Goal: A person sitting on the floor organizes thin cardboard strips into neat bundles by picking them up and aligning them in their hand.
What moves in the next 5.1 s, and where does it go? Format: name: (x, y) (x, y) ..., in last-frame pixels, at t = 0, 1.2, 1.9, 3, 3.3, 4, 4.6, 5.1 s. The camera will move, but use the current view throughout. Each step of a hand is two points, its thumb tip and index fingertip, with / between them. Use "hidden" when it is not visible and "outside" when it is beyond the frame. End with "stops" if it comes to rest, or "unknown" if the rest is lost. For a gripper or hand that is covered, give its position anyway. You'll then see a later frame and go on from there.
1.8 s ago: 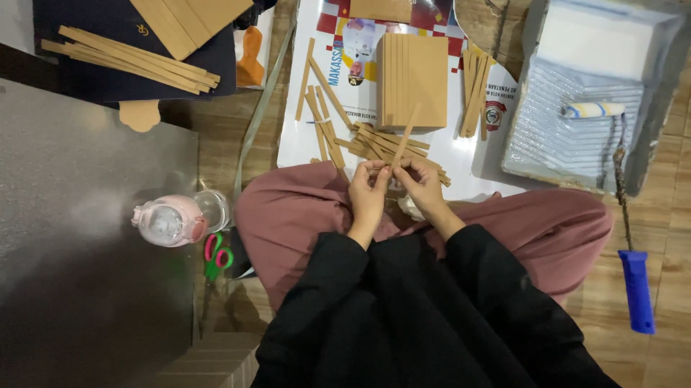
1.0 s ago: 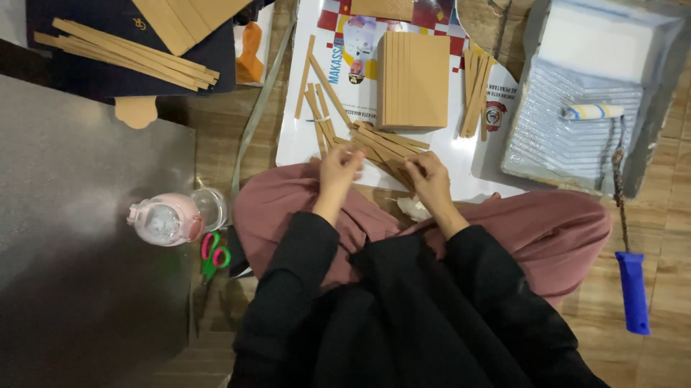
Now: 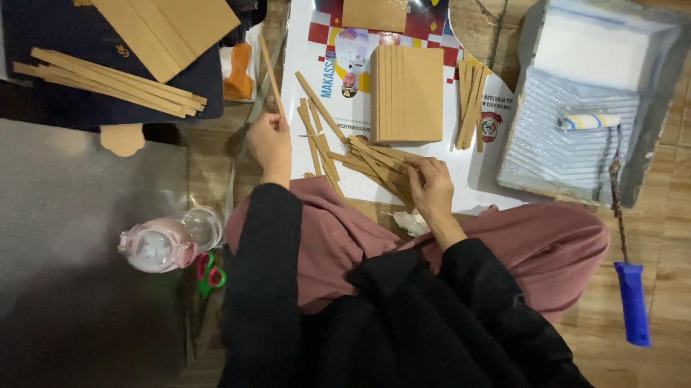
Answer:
thin cardboard strip: (272, 79) (384, 153) (379, 152) (387, 156) (386, 158) hidden hidden hidden
long cardboard strip: (317, 143) (317, 143) (317, 143) (314, 143) (305, 147) (327, 138) (339, 142) (76, 60)
left hand: (281, 122)/(280, 122) (383, 191)/(379, 185) (381, 187)/(379, 183) (316, 145)/(302, 146) (306, 146)/(301, 149) (324, 144)/(321, 138) (335, 150)/(332, 144) (85, 70)/(64, 69)
right hand: (409, 170)/(406, 163) (388, 199)/(389, 191) (387, 196)/(389, 188) (413, 182)/(414, 176) (414, 184)/(416, 179) (417, 184)/(417, 179) (422, 181)/(423, 176) (423, 178)/(424, 174)

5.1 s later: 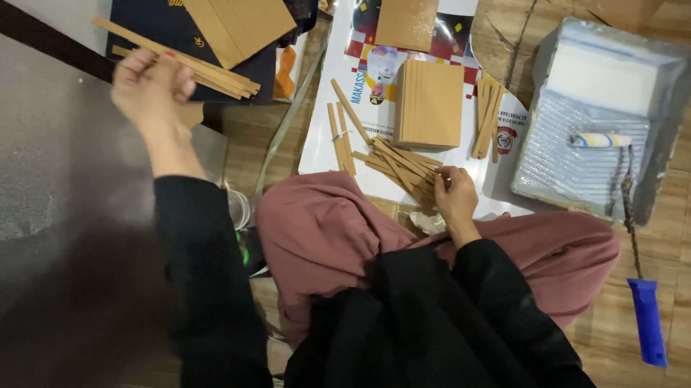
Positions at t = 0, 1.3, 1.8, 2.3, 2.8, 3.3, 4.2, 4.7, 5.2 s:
long cardboard strip: (157, 47) (171, 60) stops
thin cardboard strip: (336, 138) (343, 139) (347, 133) (382, 159) (408, 152) (406, 158) hidden hidden hidden
thin cardboard strip: (347, 138) (347, 138) (347, 138) (347, 138) (347, 138) (346, 132) (338, 126) (381, 152) (393, 157)
left hand: (164, 54)/(149, 52) (336, 150)/(329, 154) (356, 155)/(352, 149) (385, 179)/(382, 174) (333, 153)/(329, 149) (353, 153)/(340, 152) (343, 146)/(341, 145) (379, 171)/(379, 167) (390, 178)/(389, 175)
right hand: (438, 178)/(439, 174) (436, 176)/(435, 172) (417, 179)/(417, 178) (392, 201)/(396, 197) (431, 181)/(433, 175) (434, 179)/(433, 173) (432, 179)/(430, 172) (400, 197)/(400, 189) (396, 199)/(396, 195)

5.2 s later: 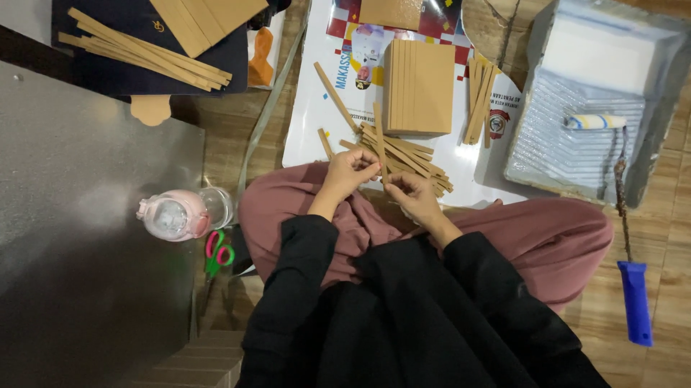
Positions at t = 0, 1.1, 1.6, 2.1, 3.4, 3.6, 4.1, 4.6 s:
thin cardboard strip: (327, 148) (327, 148) (334, 157) (312, 130) (379, 145) (392, 138) (393, 140) (386, 141)
left hand: (379, 166)/(378, 163) (326, 145)/(322, 143) (328, 149)/(319, 146) (285, 120)/(276, 117) (364, 143)/(367, 135) (381, 169)/(383, 163) stops
right hand: (385, 188)/(386, 184) (417, 163)/(417, 160) (416, 166)/(413, 163) (416, 164)/(412, 163) (393, 188)/(388, 186) (395, 185)/(394, 179) (394, 184)/(395, 179) (405, 174)/(401, 170)

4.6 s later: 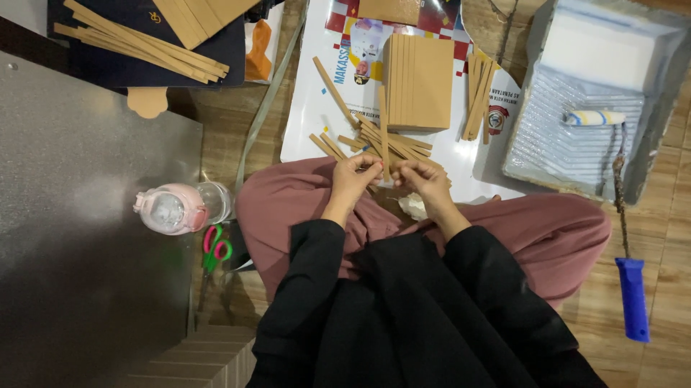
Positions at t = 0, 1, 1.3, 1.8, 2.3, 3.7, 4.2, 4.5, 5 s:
thin cardboard strip: (383, 133) (413, 128) (400, 145) hidden hidden hidden hidden hidden hidden
thin cardboard strip: hidden hidden hidden hidden hidden (375, 122) (352, 129) (351, 127) (354, 133)
thin cardboard strip: (336, 149) (336, 149) (336, 149) (336, 149) (335, 147) (324, 156) (323, 157) (317, 159) (309, 157)
thin cardboard strip: (326, 149) (326, 149) (326, 149) (341, 148) (331, 146) (321, 155) (320, 157) (316, 159) (307, 157)
left hand: (380, 166)/(379, 162) (314, 144)/(307, 132) (323, 152)/(313, 131) (323, 153)/(314, 136) (321, 138)/(305, 124) (354, 147)/(351, 145) (358, 151)/(355, 146) (362, 155)/(360, 149) (357, 151)/(354, 148)
right hand: (403, 168)/(399, 164) (438, 159)/(439, 153) (425, 166)/(423, 159) (424, 161)/(430, 157) (362, 180)/(369, 174) (376, 160)/(375, 160) (371, 168)/(376, 164) (374, 166)/(378, 166) (370, 173)/(373, 164)

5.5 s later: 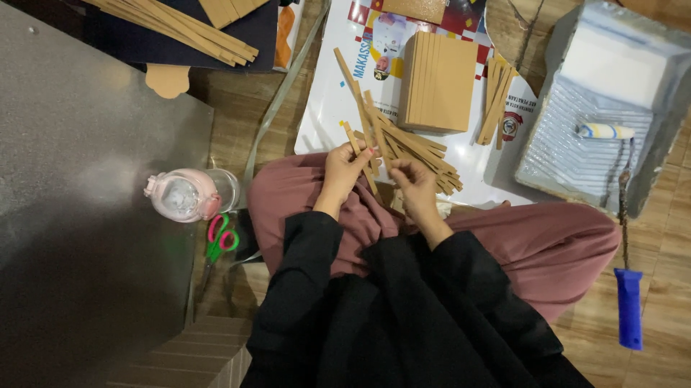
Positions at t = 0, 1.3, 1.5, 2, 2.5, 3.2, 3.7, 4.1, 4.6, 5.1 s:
thin cardboard strip: (379, 131) (402, 140) hidden hidden hidden hidden hidden hidden hidden hidden
thin cardboard strip: (366, 129) (397, 146) hidden hidden hidden hidden hidden hidden hidden hidden
thin cardboard strip: (361, 160) (362, 158) (360, 157) (373, 140) (367, 141) (392, 131) (397, 130) (399, 129) (468, 109) (494, 113)
thin cardboard strip: (361, 160) (362, 158) (360, 158) (373, 141) (367, 141) (364, 141) (369, 140) (371, 139) (349, 128) (350, 126)
left hand: (371, 151)/(370, 146) (347, 133)/(359, 124) (348, 134)/(361, 124) (369, 150)/(376, 144) (366, 148)/(368, 143) (367, 150)/(363, 141) (371, 150)/(365, 145) (371, 150)/(367, 145) (344, 141)/(345, 137) (347, 136)/(361, 135)
right hand: (390, 171)/(392, 163) (419, 167)/(436, 169) (377, 197)/(387, 186) (384, 184)/(381, 179) (385, 185)/(383, 182) (394, 182)/(394, 182) (397, 181)/(398, 181) (400, 179)/(400, 178) (465, 144)/(464, 147) (485, 149)/(482, 149)

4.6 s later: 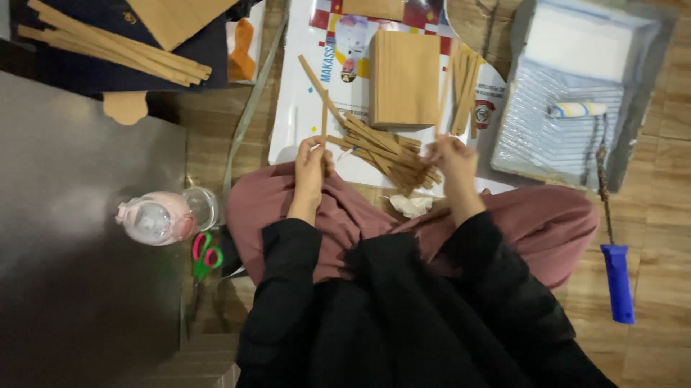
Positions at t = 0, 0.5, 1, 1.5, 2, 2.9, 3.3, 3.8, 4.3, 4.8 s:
thin cardboard strip: (443, 102) (469, 105) stops
thin cardboard strip: (324, 131) (324, 130) (331, 129) (330, 131) (334, 136) (349, 144) (462, 109) hidden hidden hidden
long cardboard strip: (322, 89) (322, 89) (322, 89) (322, 89) (322, 89) (322, 89) (322, 89) (318, 89) (325, 47) (339, 86)
left hand: (320, 145)/(322, 140) (322, 140)/(336, 138) (327, 140)/(342, 138) (327, 144)/(340, 137) (338, 146)/(342, 139) (347, 150)/(351, 148) (310, 141)/(309, 130) (277, 141)/(264, 145) (305, 135)/(282, 120) (344, 157)/(335, 127)
right hand: (441, 137)/(440, 141) (463, 141)/(461, 141) (461, 141)/(461, 138) (466, 141)/(464, 141) (447, 143)/(444, 141) (372, 180)/(371, 178) (460, 134)/(466, 130) (329, 100)/(337, 93) (326, 55)/(332, 54) (348, 119)/(343, 111)

